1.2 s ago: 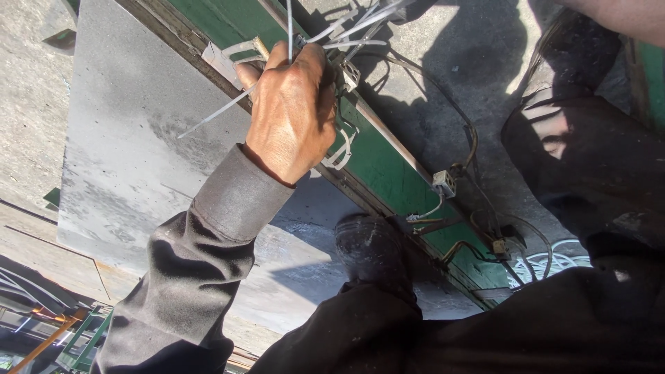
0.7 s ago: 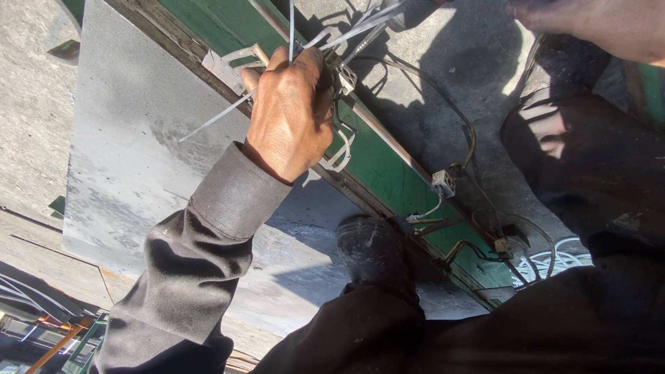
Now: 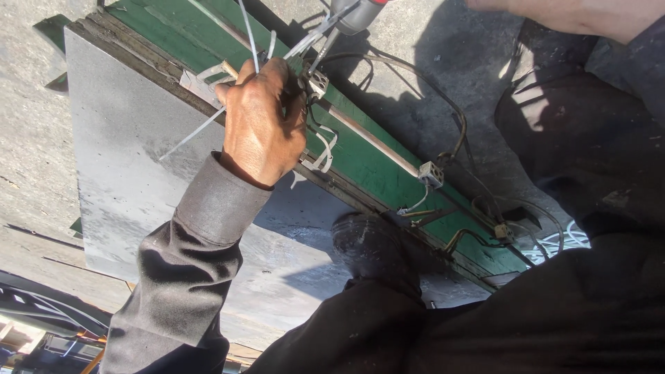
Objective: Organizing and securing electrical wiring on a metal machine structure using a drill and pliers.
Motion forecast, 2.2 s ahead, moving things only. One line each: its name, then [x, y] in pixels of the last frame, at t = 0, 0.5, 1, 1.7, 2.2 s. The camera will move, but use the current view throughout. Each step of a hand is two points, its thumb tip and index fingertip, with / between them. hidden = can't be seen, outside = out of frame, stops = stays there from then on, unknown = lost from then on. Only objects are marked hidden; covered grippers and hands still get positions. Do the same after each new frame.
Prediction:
gray and red cordless drill: [359, 11] [357, 6] outside outside outside
left hand: [294, 102]/[294, 98] [288, 101]/[286, 98] [299, 115]/[285, 96] [302, 114]/[283, 104] [289, 108]/[281, 95]

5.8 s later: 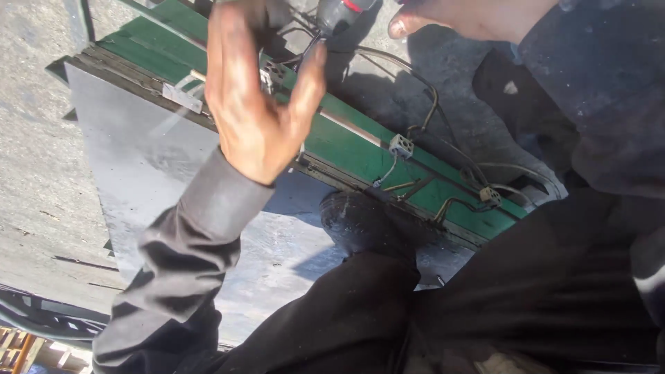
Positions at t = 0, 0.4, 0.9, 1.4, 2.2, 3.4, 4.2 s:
gray and red cordless drill: hidden [527, 46] [545, 76] [539, 72] [485, 61] [594, 86] [295, 272]
left hand: [333, 44]/[291, 28] [405, 154]/[395, 148] [403, 151]/[395, 147] [406, 150]/[400, 151] [430, 97]/[426, 76] [453, 172]/[454, 96] [247, 294]/[272, 260]

